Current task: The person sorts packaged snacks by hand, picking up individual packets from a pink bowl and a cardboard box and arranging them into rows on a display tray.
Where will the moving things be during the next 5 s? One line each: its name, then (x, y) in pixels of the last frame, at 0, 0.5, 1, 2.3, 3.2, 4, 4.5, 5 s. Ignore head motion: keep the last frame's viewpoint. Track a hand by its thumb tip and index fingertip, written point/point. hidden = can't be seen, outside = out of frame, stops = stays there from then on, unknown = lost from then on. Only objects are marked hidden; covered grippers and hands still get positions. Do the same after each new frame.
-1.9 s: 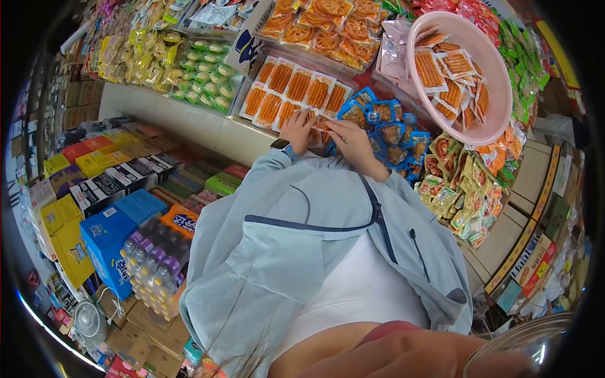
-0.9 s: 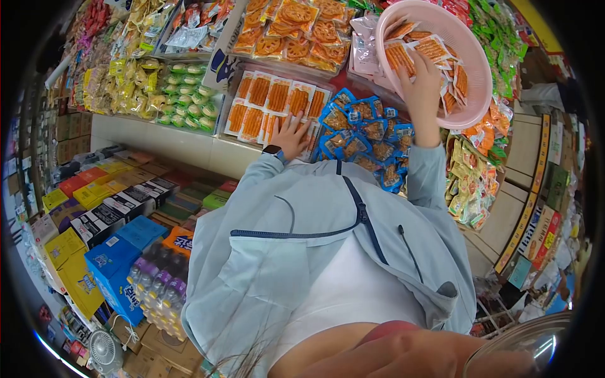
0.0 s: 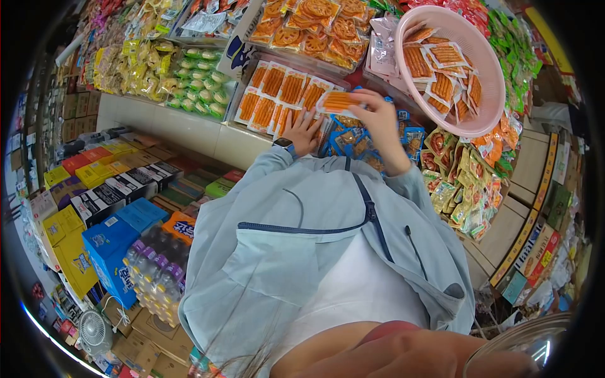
orange snack stick packet: (338, 102) (315, 129) stops
orange snack stick packet: (441, 89) (441, 89) (441, 89) (422, 96) (327, 100) stops
orange snack stick packet: hidden hidden hidden hidden (441, 94) (443, 90) (456, 85) (313, 141)
left hand: (315, 141)/(322, 117) (307, 127)/(305, 115) (315, 110)/(314, 92) (335, 128)/(336, 111) (304, 97)/(290, 74) (306, 99)/(291, 76) (304, 100)/(291, 83) (311, 131)/(315, 133)
right hand: (352, 109)/(352, 97) (332, 122)/(331, 118) (429, 92)/(440, 74) (453, 108)/(449, 103) (438, 108)/(455, 83) (435, 101)/(453, 80) (467, 99)/(463, 95) (327, 149)/(322, 137)

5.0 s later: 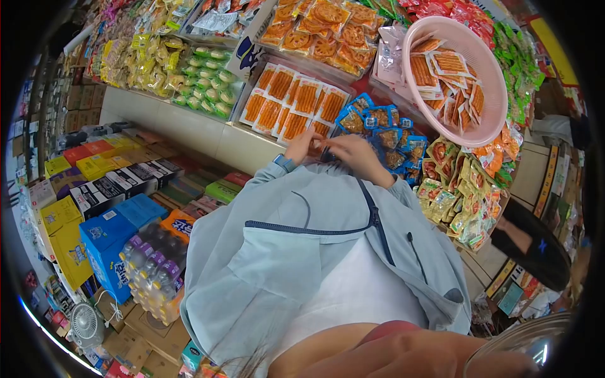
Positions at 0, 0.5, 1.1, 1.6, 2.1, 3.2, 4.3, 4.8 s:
orange snack stick packet: (318, 145) (300, 127) stops
orange snack stick packet: hidden hidden (464, 114) (473, 118) (323, 130) (279, 116) stops
orange snack stick packet: hidden hidden hidden hidden hidden (458, 112) (465, 112) (327, 128)
left hand: (315, 135)/(319, 138) (292, 128)/(301, 113) (307, 130)/(305, 112) (308, 130)/(306, 112) (319, 132)/(325, 128) (278, 127)/(272, 108) (279, 124)/(270, 109) (316, 113)/(335, 111)
right hand: (331, 153)/(327, 141) (336, 156)/(330, 148) (456, 116)/(467, 101) (485, 121)/(487, 117) (327, 169)/(320, 160) (452, 114)/(468, 98) (464, 115)/(466, 107) (339, 153)/(332, 151)

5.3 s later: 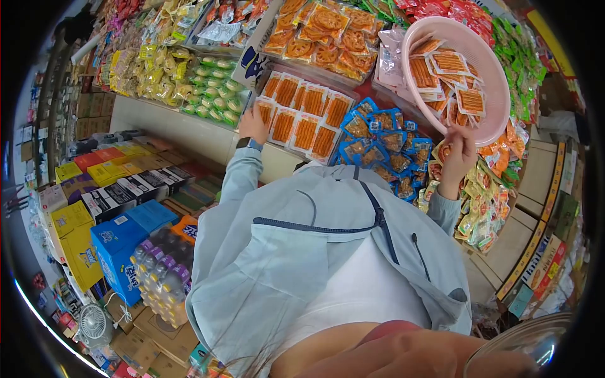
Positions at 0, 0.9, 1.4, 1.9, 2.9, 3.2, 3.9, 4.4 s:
orange snack stick packet: (471, 101) (471, 101) (321, 131) (269, 116) (267, 114) (267, 114) (267, 114) hidden
orange snack stick packet: hidden hidden hidden hidden (461, 109) (468, 114) (309, 113) (278, 88)
orange snack stick packet: hidden hidden hidden hidden (461, 112) (470, 117) (374, 133) (366, 143)
left hand: (261, 122)/(257, 104) (275, 125)/(265, 111) (325, 129)/(335, 127) (272, 119)/(260, 104) (279, 118)/(274, 103) (281, 119)/(274, 103) (293, 113)/(296, 110) (285, 101)/(280, 81)
right hand: (456, 134)/(452, 126) (475, 108)/(481, 97) (337, 174)/(327, 153) (356, 152)/(350, 144) (462, 108)/(467, 97) (485, 120)/(488, 117) (387, 137)/(384, 131) (378, 142)/(374, 138)

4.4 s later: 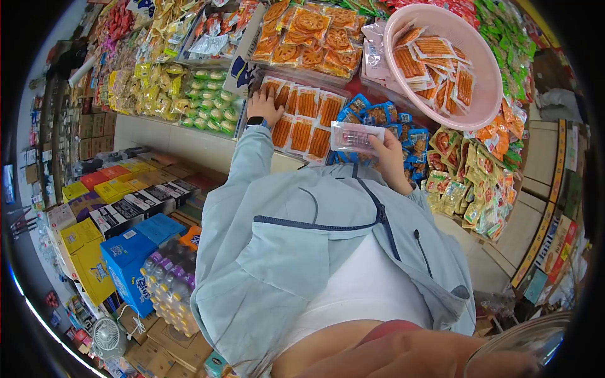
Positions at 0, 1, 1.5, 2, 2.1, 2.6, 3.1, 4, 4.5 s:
orange snack stick packet: (357, 138) (274, 93) (277, 96) (277, 96) (277, 96) (277, 96) hidden hidden hidden
orange snack stick packet: hidden hidden (428, 72) (428, 71) (440, 76) (326, 127) (285, 97) stops
orange snack stick packet: hidden hidden hidden hidden hidden (415, 74) (415, 76) (440, 80) (332, 122)
orange snack stick packet: hidden hidden hidden hidden hidden hidden hidden (444, 91) (324, 135)
left hand: (278, 106)/(271, 87) (275, 99)/(268, 87) (284, 108)/(274, 92) (285, 109)/(274, 91) (287, 109)/(276, 92) (325, 124)/(320, 111) (287, 104)/(279, 86) (316, 109)/(299, 86) (320, 123)/(326, 121)
right hand: (370, 136)/(366, 133) (357, 144)/(351, 137) (415, 69)/(425, 56) (439, 73)/(441, 64) (450, 81)/(452, 72) (344, 148)/(341, 134) (425, 87)/(432, 74) (461, 100)/(462, 87) (349, 142)/(350, 138)

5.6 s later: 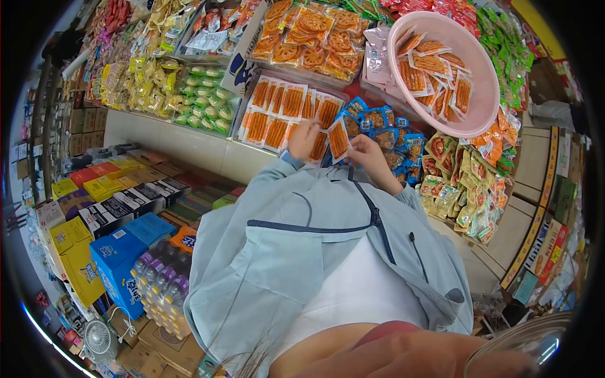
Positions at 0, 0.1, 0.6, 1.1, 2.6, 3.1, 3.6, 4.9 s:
orange snack stick packet: (338, 139) (339, 146) (300, 94) (304, 103) stops
orange snack stick packet: hidden hidden hidden (431, 66) (289, 131) (253, 122) stops
left hand: (318, 132)/(316, 115) (335, 139)/(337, 136) (308, 102)/(296, 83) (315, 118)/(307, 99) (286, 130)/(280, 118) (254, 128)/(250, 113) (250, 126)/(249, 115) (258, 124)/(247, 115)
right hand: (348, 152)/(348, 147) (342, 155)/(342, 152) (344, 152)/(340, 148) (435, 74)/(438, 62) (347, 151)/(343, 142) (401, 128)/(394, 118) (420, 102)/(428, 84) (435, 101)/(437, 85)

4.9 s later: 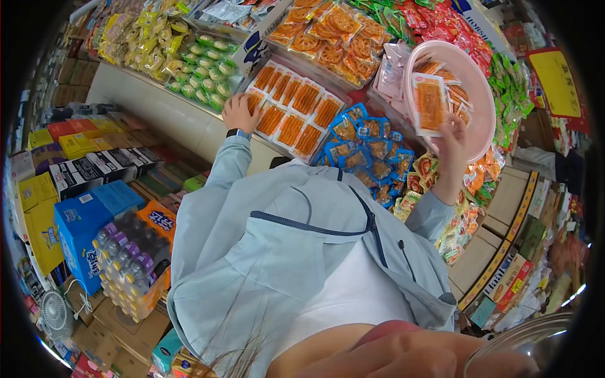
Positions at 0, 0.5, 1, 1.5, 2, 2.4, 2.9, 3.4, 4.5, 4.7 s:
orange snack stick packet: (429, 105) (312, 108) (325, 105) stops
orange snack stick packet: hidden (423, 101) (423, 101) (423, 101) (423, 101) (427, 106) (306, 138) stops
orange snack stick packet: hidden hidden hidden hidden hidden hidden (429, 111) (429, 111) (429, 108) (323, 127)
right hand: (441, 125)/(445, 111) (319, 135)/(316, 130) (313, 127)/(311, 115) (313, 125)/(311, 114) (430, 106)/(443, 104) (433, 105)/(436, 93) (303, 143)/(304, 136) (329, 126)/(326, 120) (437, 110)/(435, 96) (328, 126)/(318, 121)

